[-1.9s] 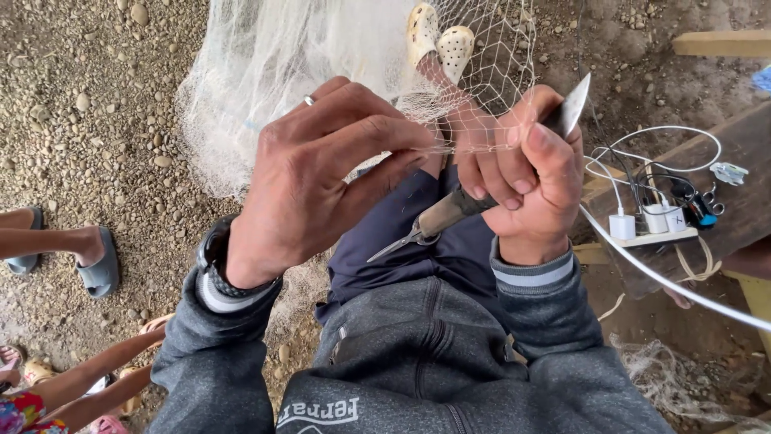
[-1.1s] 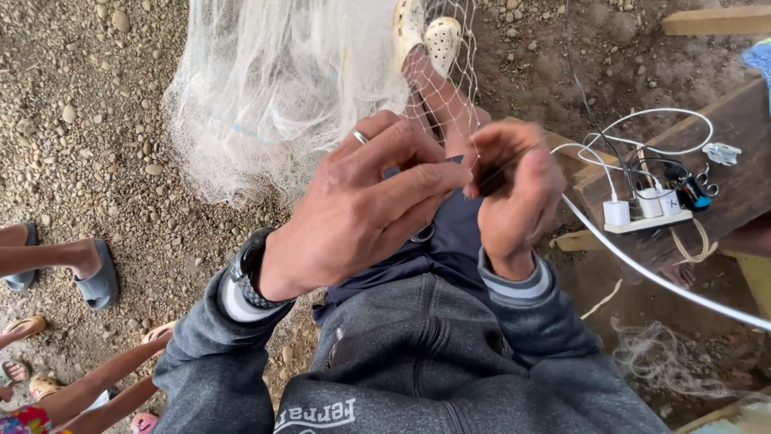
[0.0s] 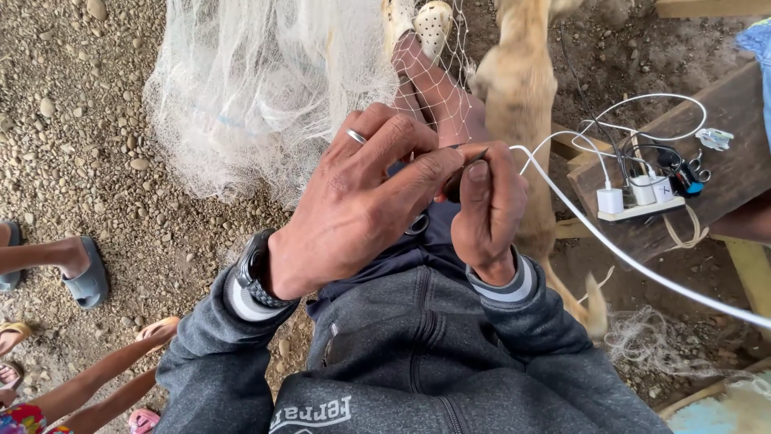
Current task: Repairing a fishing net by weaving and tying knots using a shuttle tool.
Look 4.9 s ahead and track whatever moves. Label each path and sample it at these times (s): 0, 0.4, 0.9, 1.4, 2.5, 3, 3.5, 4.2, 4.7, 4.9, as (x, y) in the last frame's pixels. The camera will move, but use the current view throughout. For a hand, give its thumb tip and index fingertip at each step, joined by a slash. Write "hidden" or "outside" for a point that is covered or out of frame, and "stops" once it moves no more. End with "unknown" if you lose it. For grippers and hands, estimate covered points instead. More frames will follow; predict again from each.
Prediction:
white fishing net: (283, 84) (281, 89) (279, 88) (280, 85) (273, 70) (249, 38) (274, 3) (270, 52) (275, 64) (273, 66)
knife with wooden handle: (458, 183) (458, 198) (457, 202) (456, 205) (471, 158) (472, 155) (515, 165) (502, 175) (486, 168) (483, 164)
left hand: (453, 174)/(459, 152) (434, 170)/(462, 164) (438, 178)/(462, 178) (440, 183)/(458, 175) (425, 162)/(440, 151) (404, 149)/(430, 115) (444, 132)/(441, 128) (477, 167)/(476, 159) (472, 160)/(479, 149) (469, 167)/(475, 152)
right hand: (480, 165)/(449, 165) (478, 169)/(445, 191) (473, 174)/(449, 199) (468, 171)/(446, 204) (516, 135)/(443, 106) (475, 127)/(481, 134) (542, 124)/(537, 133) (585, 155)/(491, 138) (488, 185)/(474, 154) (491, 171)/(470, 157)

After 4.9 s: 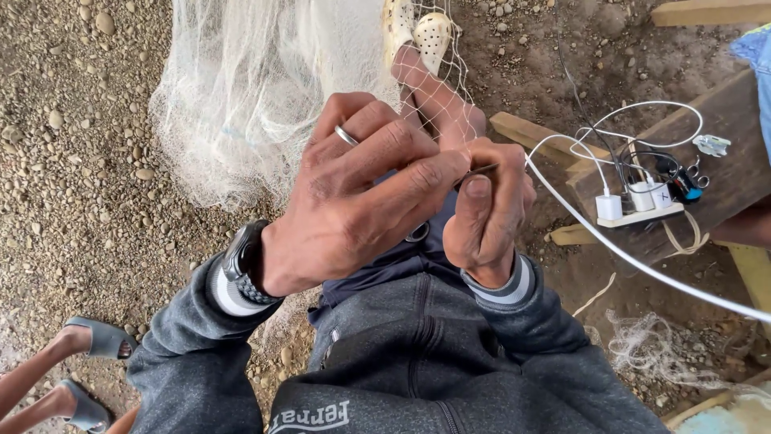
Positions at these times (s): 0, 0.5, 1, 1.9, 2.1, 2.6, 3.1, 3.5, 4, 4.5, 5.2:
white fishing net: (271, 82) (264, 87) (264, 84) (191, 35) (181, 30) (241, 48) (269, 71) (266, 73) (262, 81) (263, 82) (214, 38)
knife with wooden handle: (475, 172) (460, 192) (459, 202) (511, 130) (526, 141) (532, 121) (472, 166) (461, 175) (454, 187) (464, 212) (510, 143)
left hand: (458, 176)/(464, 162) (458, 177)/(464, 162) (448, 192)/(465, 164) (419, 144)/(410, 111) (424, 124)/(428, 114) (445, 152)/(460, 136) (452, 169)/(468, 152) (452, 170)/(466, 158) (441, 172)/(460, 161) (443, 180)/(455, 161) (414, 147)/(419, 87)
right hand: (481, 179)/(463, 166) (485, 173)/(453, 172) (478, 174)/(446, 204) (450, 137)/(446, 140) (477, 148)/(472, 143) (479, 109)/(472, 114) (472, 196)/(457, 151) (486, 166)/(451, 157) (478, 174)/(443, 166) (483, 191)/(448, 235) (448, 132)/(457, 133)

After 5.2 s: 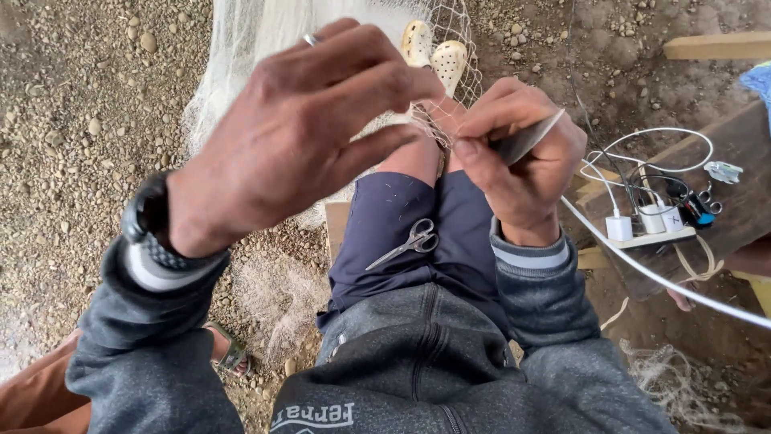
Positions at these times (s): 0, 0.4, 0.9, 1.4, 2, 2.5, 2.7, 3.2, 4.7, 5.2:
white fishing net: (265, 42) (251, 49) (276, 54) (292, 72) (287, 76) (286, 75) (287, 75) (287, 75) (248, 53) (322, 168)
knife with wooden handle: (516, 145) (538, 131) (531, 154) (477, 154) (467, 165) (461, 173) (459, 174) (462, 170) (511, 126) (531, 146)
left hand: (428, 137)/(434, 88) (456, 104)/(449, 109) (468, 112)/(471, 107) (468, 146)/(475, 128) (461, 152)/(470, 137) (458, 150)/(470, 138) (459, 147)/(467, 138) (457, 137)/(462, 135) (468, 143)/(474, 134) (453, 102)/(441, 73)
right hand: (459, 134)/(467, 135) (498, 114)/(498, 118) (595, 177)/(553, 77) (494, 156)/(466, 133) (496, 146)/(441, 125) (491, 147)/(444, 128) (489, 147)/(447, 137) (485, 148)/(453, 143) (481, 167)/(468, 58) (502, 140)/(505, 145)

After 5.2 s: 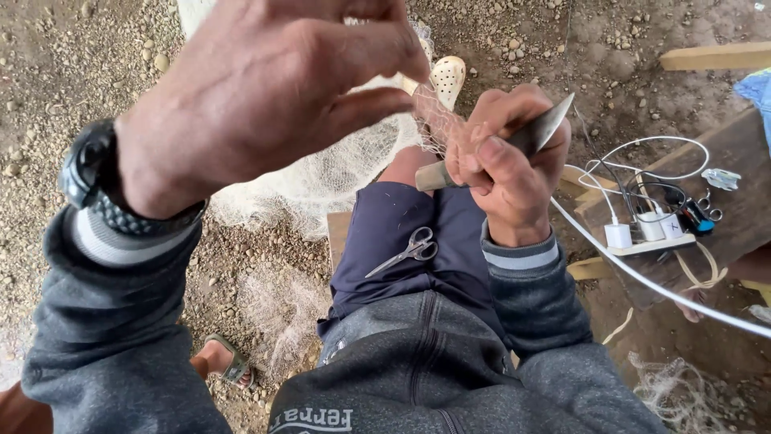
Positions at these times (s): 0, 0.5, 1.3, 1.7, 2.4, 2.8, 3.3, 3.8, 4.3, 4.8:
white fishing net: (313, 169) (228, 25) (241, 72) (273, 59) outside outside outside outside outside outside
knife with wooden handle: (508, 147) (500, 161) (382, 114) (471, 125) (511, 145) (508, 144) (504, 136) (506, 132) (519, 138) (524, 133)
left hand: (431, 106)/(420, 80) (391, 84)/(370, 106) (377, 210)/(397, 219) (337, 184)/(349, 177) (430, 85)/(396, 7) (541, 52)/outside (496, 53)/outside (454, 33)/outside outside (463, 26)/(466, 1)
right hand: (481, 142)/(485, 147) (459, 150)/(459, 151) (355, 75)/(327, 38) (467, 85)/(474, 89) (515, 110)/(511, 117) (507, 119)/(509, 116) (494, 124)/(492, 126) (502, 117)/(494, 121) (518, 111)/(519, 123) (527, 103)/(525, 115)

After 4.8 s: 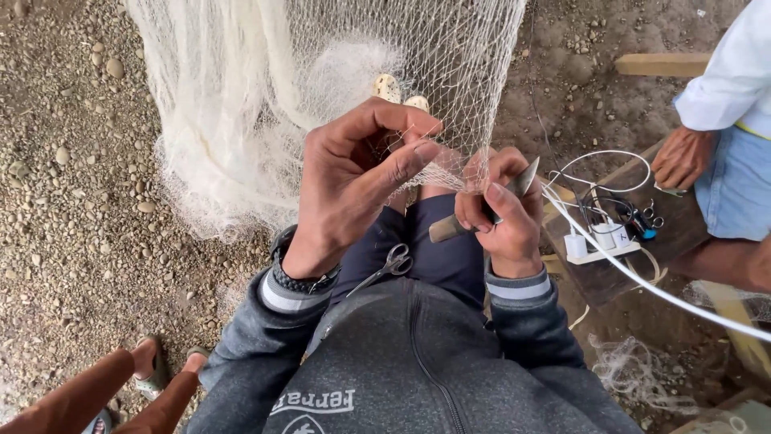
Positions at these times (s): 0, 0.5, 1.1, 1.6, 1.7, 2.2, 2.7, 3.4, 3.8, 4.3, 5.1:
knife with wooden handle: (488, 207) (485, 210) (481, 216) (487, 215) (487, 213) (485, 213) (483, 217) (479, 219) (479, 220) stops
left hand: (432, 149)/(434, 128) (431, 156)/(438, 119) (421, 129)/(429, 123) (433, 122)/(447, 121) (431, 123)/(437, 129) (423, 128)/(433, 135) (423, 127)/(428, 134) (403, 122)/(440, 122) (391, 126)/(424, 106) (366, 121)/(413, 81) (435, 147)/(439, 127)
right hand: (490, 184)/(489, 190) (488, 189)/(488, 195) (485, 197)/(483, 198) (492, 195)/(490, 195) (492, 192)/(493, 193) (489, 194)/(491, 194) (485, 201)/(486, 203) (480, 201)/(483, 204) (478, 203)/(479, 205) (480, 204)/(481, 203) (477, 217)/(475, 210)

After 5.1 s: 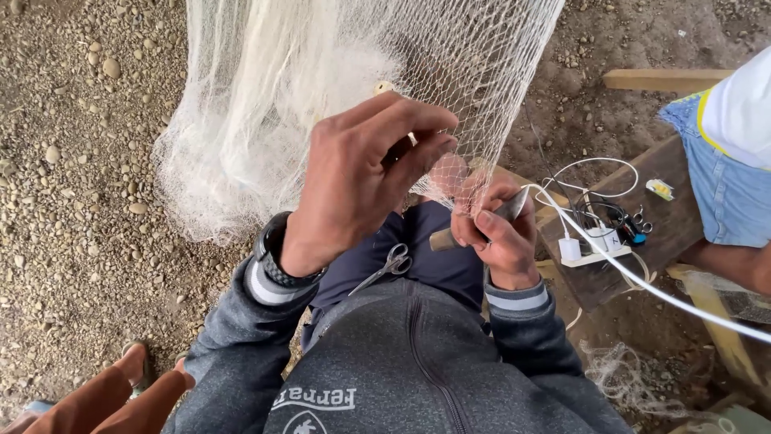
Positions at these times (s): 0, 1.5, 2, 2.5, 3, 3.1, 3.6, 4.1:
white fishing net: (313, 90) (380, 113) (345, 106) (311, 101) (289, 110) (284, 111) (257, 109) (246, 109)
knife with wooden handle: (482, 222) (526, 215) (500, 221) (481, 213) (474, 205) (471, 203) (450, 267) (432, 282)
left hand: (448, 142)/(453, 123) (384, 75)/(392, 59) (554, 131)/(530, 84) (470, 131)/(473, 118) (421, 134)/(422, 122) (417, 136)/(418, 129) (400, 137)/(401, 125) (325, 111)/(402, 123)
right hand: (481, 214)/(480, 207) (539, 189)/(544, 192) (505, 201)/(502, 203) (483, 198)/(477, 204) (468, 188)/(475, 193) (474, 186)/(470, 176) (456, 260)/(412, 249) (440, 256)/(402, 235)

